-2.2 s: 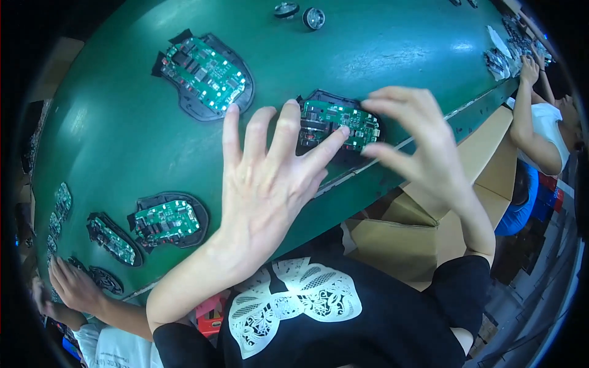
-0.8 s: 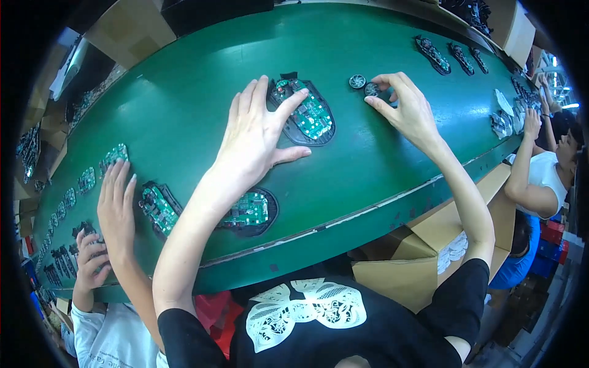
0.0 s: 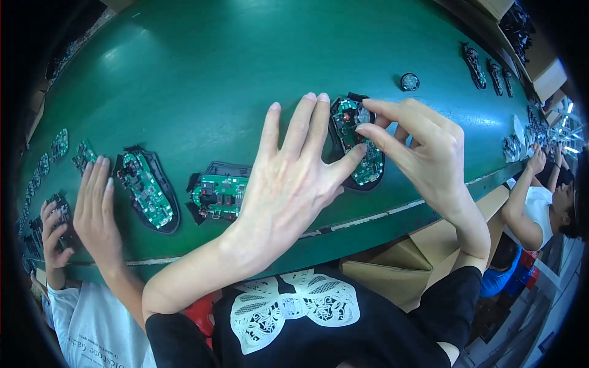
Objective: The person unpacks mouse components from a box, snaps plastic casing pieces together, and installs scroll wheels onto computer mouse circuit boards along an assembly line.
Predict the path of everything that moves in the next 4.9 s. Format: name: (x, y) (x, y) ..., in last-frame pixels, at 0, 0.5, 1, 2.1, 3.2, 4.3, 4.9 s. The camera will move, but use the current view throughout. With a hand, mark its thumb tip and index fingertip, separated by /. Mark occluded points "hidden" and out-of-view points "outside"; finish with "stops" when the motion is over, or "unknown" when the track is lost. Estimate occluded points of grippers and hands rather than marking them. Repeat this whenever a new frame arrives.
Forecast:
black mouse base with green circuit board: (357, 143) (363, 142) (365, 143) (346, 156) (355, 154) (443, 74) (483, 72)
round scroll wheel: (364, 117) (365, 116) (366, 114) (329, 144) (345, 139) hidden hidden
round scroll wheel: (410, 82) (410, 82) (410, 82) (410, 82) (410, 82) (492, 142) (462, 148)
left hand: (326, 183)/(357, 145) (330, 172)/(358, 141) (327, 181)/(363, 147) (297, 198)/(351, 161) (310, 184)/(363, 158) (418, 70)/(443, 64) (268, 227)/(322, 141)
right hand: (362, 132)/(363, 105) (368, 130)/(363, 104) (374, 137)/(361, 99) (372, 191)/(380, 173) (387, 183)/(390, 170) (474, 145)/(484, 130) (451, 156)/(460, 134)

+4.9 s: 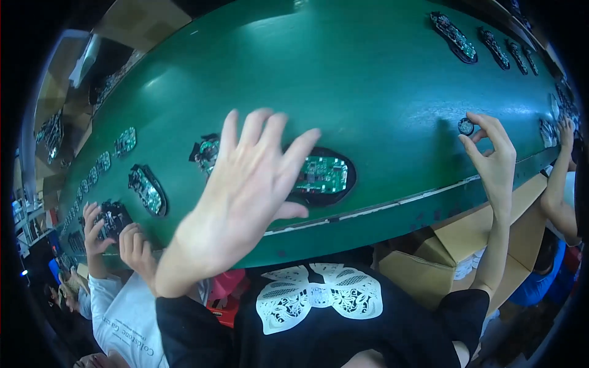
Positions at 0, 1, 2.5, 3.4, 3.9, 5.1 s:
black mouse base with green circuit board: (318, 177) (348, 146) (375, 158) (365, 151) (361, 141) (360, 160)
round scroll wheel: (467, 126) (343, 128) hidden (351, 124) hidden (338, 160)
left hand: (292, 199)/(321, 130) (306, 168)/(340, 145) (322, 182)/(361, 159) (323, 160)/(356, 142) (319, 161)/(354, 141) (299, 186)/(361, 163)
right hand: (464, 138)/(467, 114) (359, 136)/(331, 109) (374, 137)/(362, 116) (358, 127)/(355, 114) (368, 144)/(356, 111) (397, 187)/(388, 166)

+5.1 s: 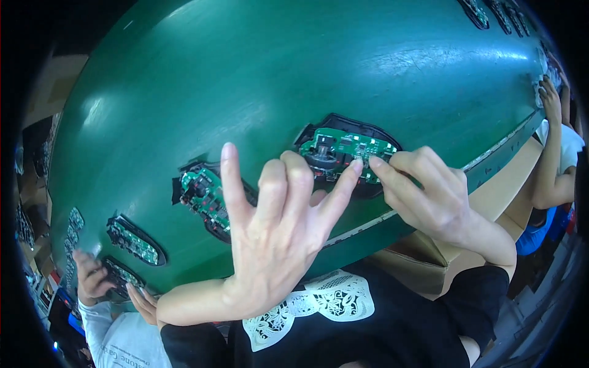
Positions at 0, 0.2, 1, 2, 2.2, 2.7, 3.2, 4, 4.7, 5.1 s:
black mouse base with green circuit board: (348, 155) (349, 149) (357, 132) (384, 22) (388, 22) (385, 21) (389, 25) outside outside outside
round scroll wheel: (323, 160) (326, 155) (329, 142) hidden hidden hidden hidden hidden hidden hidden
left hand: (286, 197)/(350, 161) (299, 194)/(344, 163) (300, 208)/(335, 172) (237, 213)/(232, 184) (224, 217)/(220, 193) (227, 215)/(229, 195) (218, 208)/(219, 187) (222, 246)/(215, 241) (182, 248)/(160, 250) (177, 242)/(160, 241)
right hand: (390, 177)/(380, 161) (379, 167)/(363, 142) (339, 163)/(326, 116) (384, 41)/(378, 3) (394, 41)/(393, 2) (404, 15)/outside (404, 9)/outside outside unknown

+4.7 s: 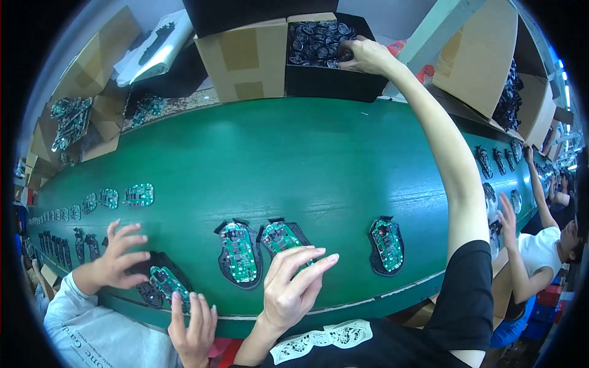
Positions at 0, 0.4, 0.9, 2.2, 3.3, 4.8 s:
black mouse base with green circuit board: (387, 246) (387, 246) (387, 246) (391, 248) (397, 248) (401, 245)
round scroll wheel: hidden hidden hidden (403, 211) (394, 230) hidden
left hand: (316, 271)/(332, 257) (308, 267)/(328, 253) (301, 267)/(320, 254) (368, 265)/(390, 243) (365, 271)/(388, 249) (353, 266)/(377, 228)
right hand: (335, 66)/(340, 54) (326, 44)/(334, 43) (346, 27)/(344, 34) (403, 217)/(399, 197) (396, 238)/(389, 220) (397, 239)/(389, 221)

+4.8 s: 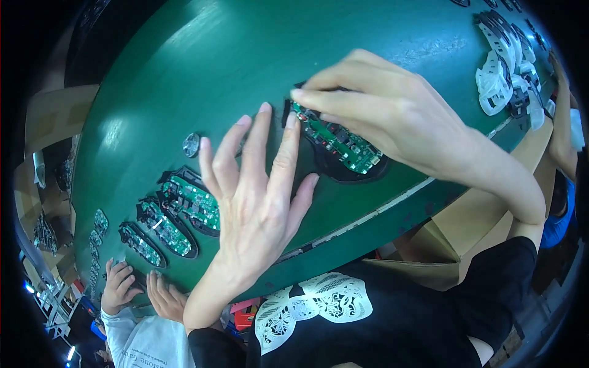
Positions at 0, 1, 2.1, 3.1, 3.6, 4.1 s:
black mouse base with green circuit board: (338, 138) (347, 125) (344, 125) (373, 65) outside outside
black mouse base with green circuit board: (193, 201) (193, 201) (193, 201) (193, 201) (193, 201) (245, 169)
round scroll wheel: (241, 145) (241, 145) (241, 145) (241, 145) (241, 145) (301, 109)
left hand: (293, 183)/(290, 117) (270, 181)/(317, 135) (321, 171)/(352, 134) (226, 214)/(210, 167) (195, 223)/(172, 199) (257, 222)/(247, 182)
right hand: (344, 121)/(304, 97) (388, 157)/(386, 144) (383, 132)/(388, 132) (396, 104)/(392, 74) (408, 14)/outside (305, 121)/(295, 100)

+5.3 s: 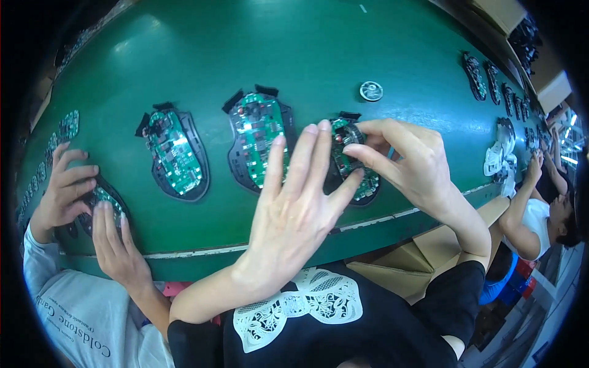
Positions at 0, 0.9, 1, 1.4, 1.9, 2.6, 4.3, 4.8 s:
black mouse base with green circuit board: (354, 161) (364, 161) (364, 160) (368, 159) (368, 158) (373, 154) (363, 153) (443, 109)
round scroll wheel: (352, 138) (361, 120) (361, 119) (372, 122) (363, 134) (370, 130) (353, 144) (437, 99)
left hand: (324, 199)/(349, 169) (327, 194)/(353, 161) (328, 193)/(353, 162) (334, 192)/(358, 160) (341, 193)/(361, 158) (345, 186)/(362, 159) (288, 166)/(321, 138) (240, 174)/(258, 139)
right hand: (350, 154)/(358, 130) (374, 143)/(369, 124) (375, 142)/(373, 126) (376, 138)/(373, 118) (367, 142)/(375, 123) (385, 149)/(371, 119) (363, 204)/(368, 180) (447, 137)/(448, 108)

